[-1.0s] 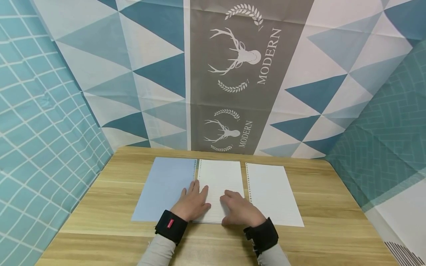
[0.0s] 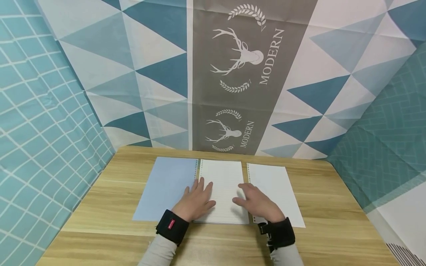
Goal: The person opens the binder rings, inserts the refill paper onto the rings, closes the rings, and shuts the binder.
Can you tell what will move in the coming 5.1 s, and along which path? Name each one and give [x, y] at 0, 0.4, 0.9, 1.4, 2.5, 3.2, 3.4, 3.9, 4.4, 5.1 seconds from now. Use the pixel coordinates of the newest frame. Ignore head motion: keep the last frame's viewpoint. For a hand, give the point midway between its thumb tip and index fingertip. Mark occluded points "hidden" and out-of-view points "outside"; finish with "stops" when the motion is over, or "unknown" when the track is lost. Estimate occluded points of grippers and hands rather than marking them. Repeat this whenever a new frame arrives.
left hand: [209, 194] [220, 194] [235, 209] [242, 220] [248, 233] [247, 234] unknown
right hand: [233, 194] [247, 186] [274, 190] [282, 195] [287, 202] [287, 202] [287, 203] [287, 202] [285, 198] [291, 200]

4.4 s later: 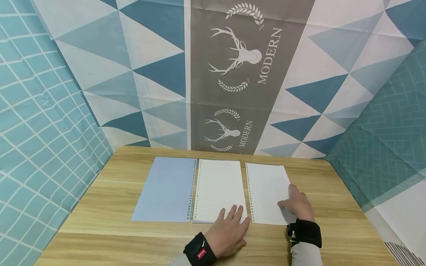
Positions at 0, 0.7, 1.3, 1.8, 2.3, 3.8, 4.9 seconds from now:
white punched refill paper: [271, 194] [270, 192] [272, 188] [274, 186] [275, 185] [259, 179] [242, 178]
right hand: [284, 197] [290, 199] [293, 199] [294, 196] [296, 195] [280, 186] [262, 179]

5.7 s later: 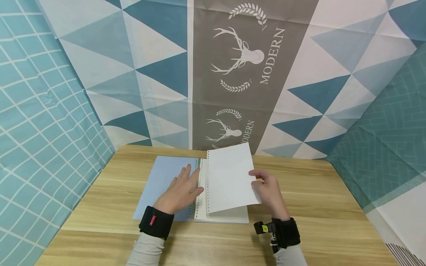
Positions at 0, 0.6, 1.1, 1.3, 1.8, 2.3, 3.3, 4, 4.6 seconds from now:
white punched refill paper: [231, 178] [227, 188] [225, 188] [225, 184] [224, 177] [221, 180] [222, 183] stops
right hand: [249, 179] [243, 184] [243, 190] [243, 186] [241, 183] [238, 185] [237, 186] stops

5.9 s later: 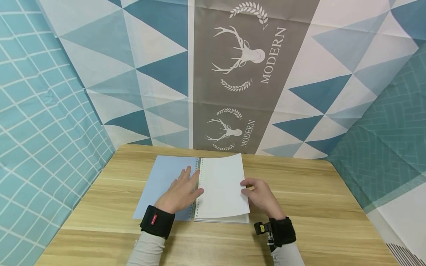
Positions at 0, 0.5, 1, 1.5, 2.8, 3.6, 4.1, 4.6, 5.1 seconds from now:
blue-covered ring binder: [197, 188] [197, 188] [197, 188] [198, 189] [218, 190] stops
white punched refill paper: [222, 186] [222, 189] [222, 189] [222, 190] [242, 191] stops
left hand: [196, 181] [196, 186] [195, 188] [196, 191] [213, 205] [211, 213] stops
right hand: [238, 189] [237, 194] [236, 196] [207, 205] [224, 207] [217, 214] stops

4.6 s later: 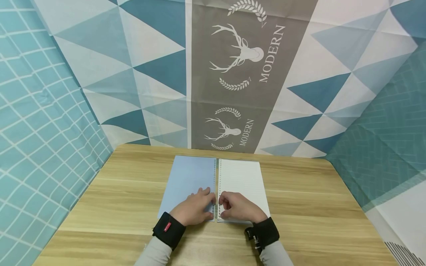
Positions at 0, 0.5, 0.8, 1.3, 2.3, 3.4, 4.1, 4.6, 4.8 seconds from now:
left hand: [210, 213] [210, 213] [211, 214] [210, 214] [210, 204] [210, 203] stops
right hand: [217, 213] [216, 213] [215, 213] [214, 212] [215, 209] [212, 208] [211, 210] [211, 208] [210, 203]

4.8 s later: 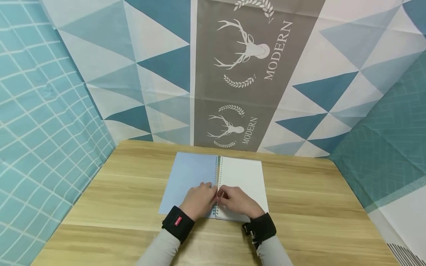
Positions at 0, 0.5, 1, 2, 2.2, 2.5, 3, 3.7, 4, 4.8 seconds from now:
left hand: [212, 198] [212, 166] [212, 169] [214, 168] [213, 169] [213, 169] [214, 169] [214, 170] [215, 169] [215, 164]
right hand: [212, 201] [219, 166] [218, 168] [217, 168] [217, 169] [217, 170] [216, 170] [215, 170] [215, 170] [216, 164]

